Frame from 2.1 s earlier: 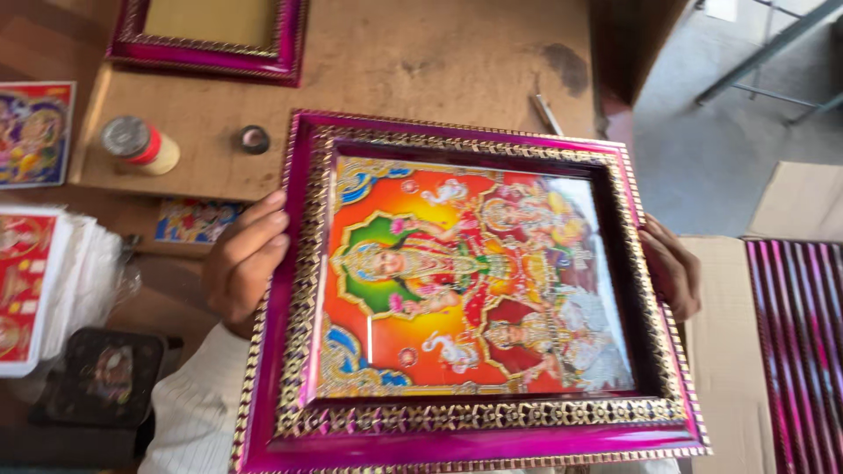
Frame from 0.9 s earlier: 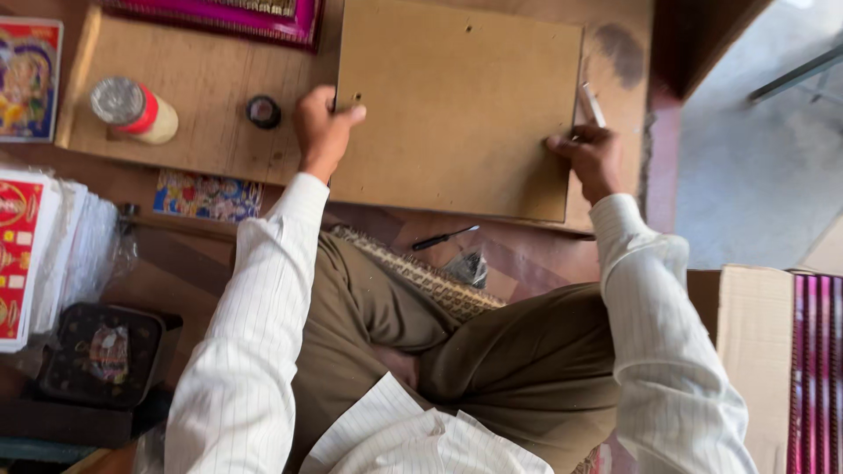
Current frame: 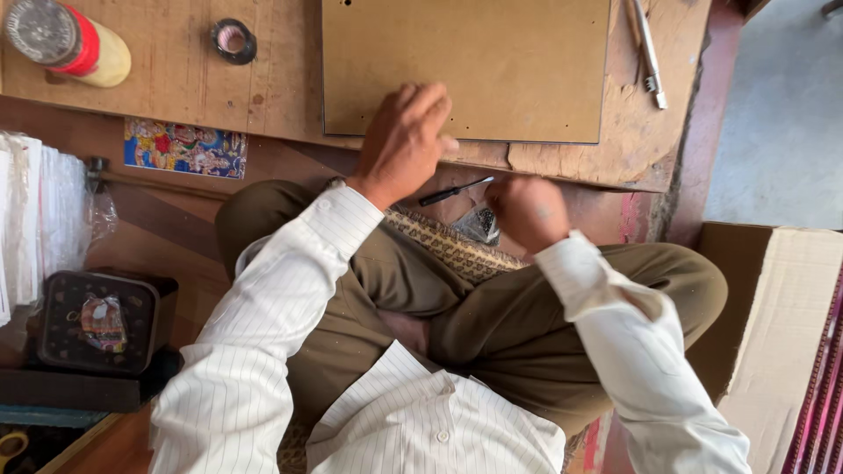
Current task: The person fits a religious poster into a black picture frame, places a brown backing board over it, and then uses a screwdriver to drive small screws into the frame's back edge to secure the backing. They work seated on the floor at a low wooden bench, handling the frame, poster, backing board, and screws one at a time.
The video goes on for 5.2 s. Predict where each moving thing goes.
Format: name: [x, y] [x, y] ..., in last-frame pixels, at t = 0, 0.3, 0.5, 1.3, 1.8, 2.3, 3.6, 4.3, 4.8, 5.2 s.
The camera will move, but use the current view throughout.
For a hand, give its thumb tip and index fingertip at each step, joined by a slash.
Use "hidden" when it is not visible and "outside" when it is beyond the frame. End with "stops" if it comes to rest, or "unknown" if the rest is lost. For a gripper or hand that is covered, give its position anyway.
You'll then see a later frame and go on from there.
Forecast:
left hand: [445, 128]/[440, 111] [436, 132]/[444, 123] [445, 132]/[448, 119] [442, 122]/[449, 90] [476, 169]/[480, 152] [469, 163]/[472, 160] [454, 124]/[455, 124] [437, 93]/[452, 81] [452, 92]/[452, 85] [465, 102]/[450, 94]
right hand: [499, 200]/[498, 198] [488, 211]/[490, 210] [484, 214]/[484, 212] [480, 200]/[484, 200] [489, 153]/[482, 167] [479, 157]/[474, 172] [502, 142]/[498, 131] [473, 103]/[467, 99] [486, 101]/[480, 86] [457, 196]/[446, 184]

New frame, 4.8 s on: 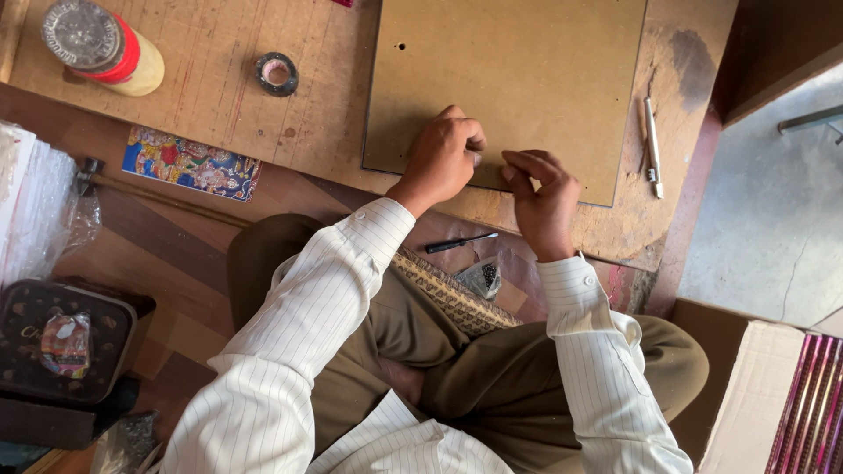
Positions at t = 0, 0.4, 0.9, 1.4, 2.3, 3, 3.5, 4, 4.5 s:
black-handled screwdriver: [457, 242] [457, 242] [434, 244] [582, 171] [534, 155] [522, 154] [519, 153] [527, 148] [525, 150]
right hand: [509, 171]/[506, 157] [461, 251]/[452, 237] [439, 250]/[437, 233] [560, 177]/[602, 130] [523, 157]/[558, 120] [518, 154]/[545, 117] [514, 156]/[536, 123] [519, 146]/[541, 123] [527, 143]/[550, 116]

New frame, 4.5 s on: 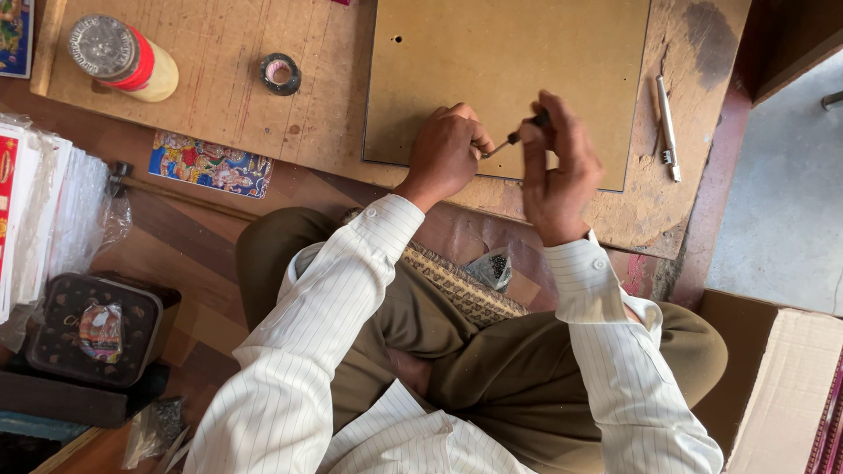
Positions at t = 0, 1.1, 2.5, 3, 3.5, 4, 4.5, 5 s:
right hand: [526, 126]/[546, 97] [509, 146]/[523, 98] [510, 141]/[522, 99] [503, 136]/[521, 100] [501, 132]/[522, 115] [512, 134]/[524, 113] [517, 130]/[520, 103] [507, 133]/[526, 118]

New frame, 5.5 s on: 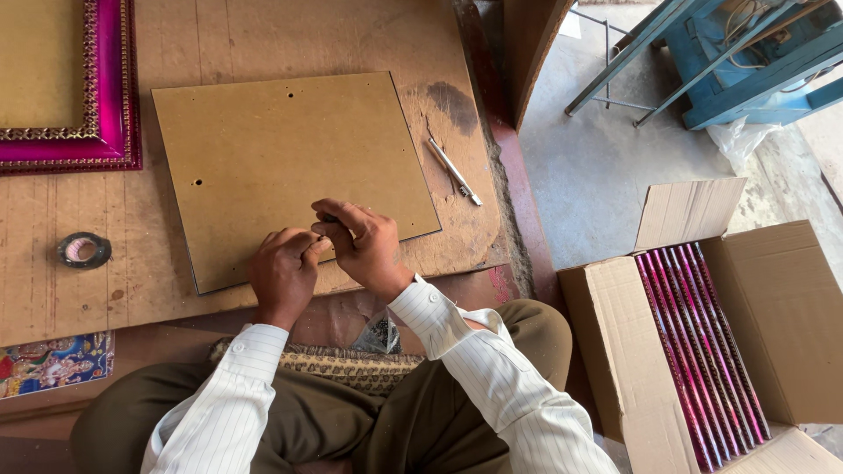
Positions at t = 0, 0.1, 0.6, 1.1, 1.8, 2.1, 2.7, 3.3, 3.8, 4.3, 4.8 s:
black-handled screwdriver: [324, 220] [326, 220] [318, 223] [326, 219] hidden hidden [458, 233] [472, 228] [461, 221] [398, 273] [418, 240]
left hand: [323, 241]/[317, 240] [322, 241]/[316, 241] [319, 239]/[315, 241] [322, 241]/[319, 236] [315, 258]/[320, 240] [288, 256]/[294, 240] [363, 327]/[373, 327] [365, 336]/[367, 335] [371, 329]/[372, 331] [355, 264]/[366, 268] [366, 246]/[364, 243]
right hand: [322, 221]/[319, 206] [320, 223]/[323, 208] [323, 224]/[309, 196] [329, 220]/[322, 202] [433, 209]/[441, 219] [411, 220]/[419, 233] [437, 204]/[438, 201] [449, 211]/[449, 210] [437, 212]/[434, 212] [378, 276]/[372, 265] [397, 239]/[398, 236]

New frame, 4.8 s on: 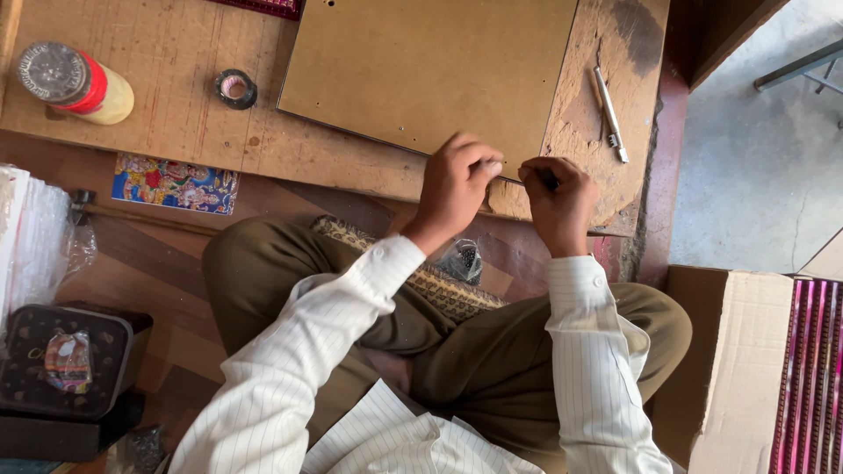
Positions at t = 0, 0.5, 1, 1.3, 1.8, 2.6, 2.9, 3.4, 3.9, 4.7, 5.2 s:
black-handled screwdriver: [547, 179] [527, 174] [537, 176] [525, 178] [539, 173] [536, 173] [533, 175] [529, 186] [534, 183] [550, 169] [530, 170]
left hand: [493, 167]/[492, 164] [489, 158]/[492, 160] [491, 159]/[492, 158] [492, 161]/[493, 159] [492, 161]/[493, 159] [489, 157]/[495, 159] [488, 158]/[494, 159] [494, 158]/[493, 159] [493, 159]/[493, 158] [479, 163]/[502, 139] [479, 165]/[498, 143]

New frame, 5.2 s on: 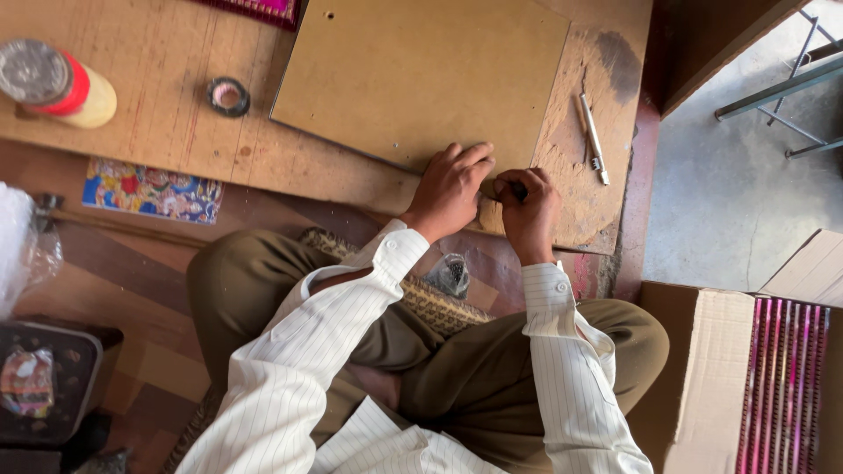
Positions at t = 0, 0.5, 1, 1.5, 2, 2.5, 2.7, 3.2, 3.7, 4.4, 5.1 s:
black-handled screwdriver: [518, 190] [506, 191] [505, 192] [506, 193] [521, 192] [520, 197] [530, 196] [566, 197] [537, 183] [537, 165] [535, 158]
small screw: hidden hidden hidden hidden hidden hidden hidden hidden [492, 192] [508, 178] [508, 177]
left hand: [469, 183]/[488, 163] [490, 76]/outside [469, 61]/outside [411, 17]/outside [471, 173]/[489, 157] [472, 173]/[492, 159] [477, 174]/[489, 161] [488, 183]/[484, 180] [485, 178]/[483, 176] [504, 183]/[503, 173] [508, 181]/[508, 172]
right hand: [502, 188]/[501, 179] [494, 186]/[494, 180] [492, 187]/[494, 181] [493, 189]/[495, 182] [505, 188]/[507, 181] [500, 196]/[500, 187] [505, 192]/[507, 180] [591, 175]/[610, 138] [535, 183]/[557, 150] [528, 165]/[561, 133] [528, 158]/[557, 124]

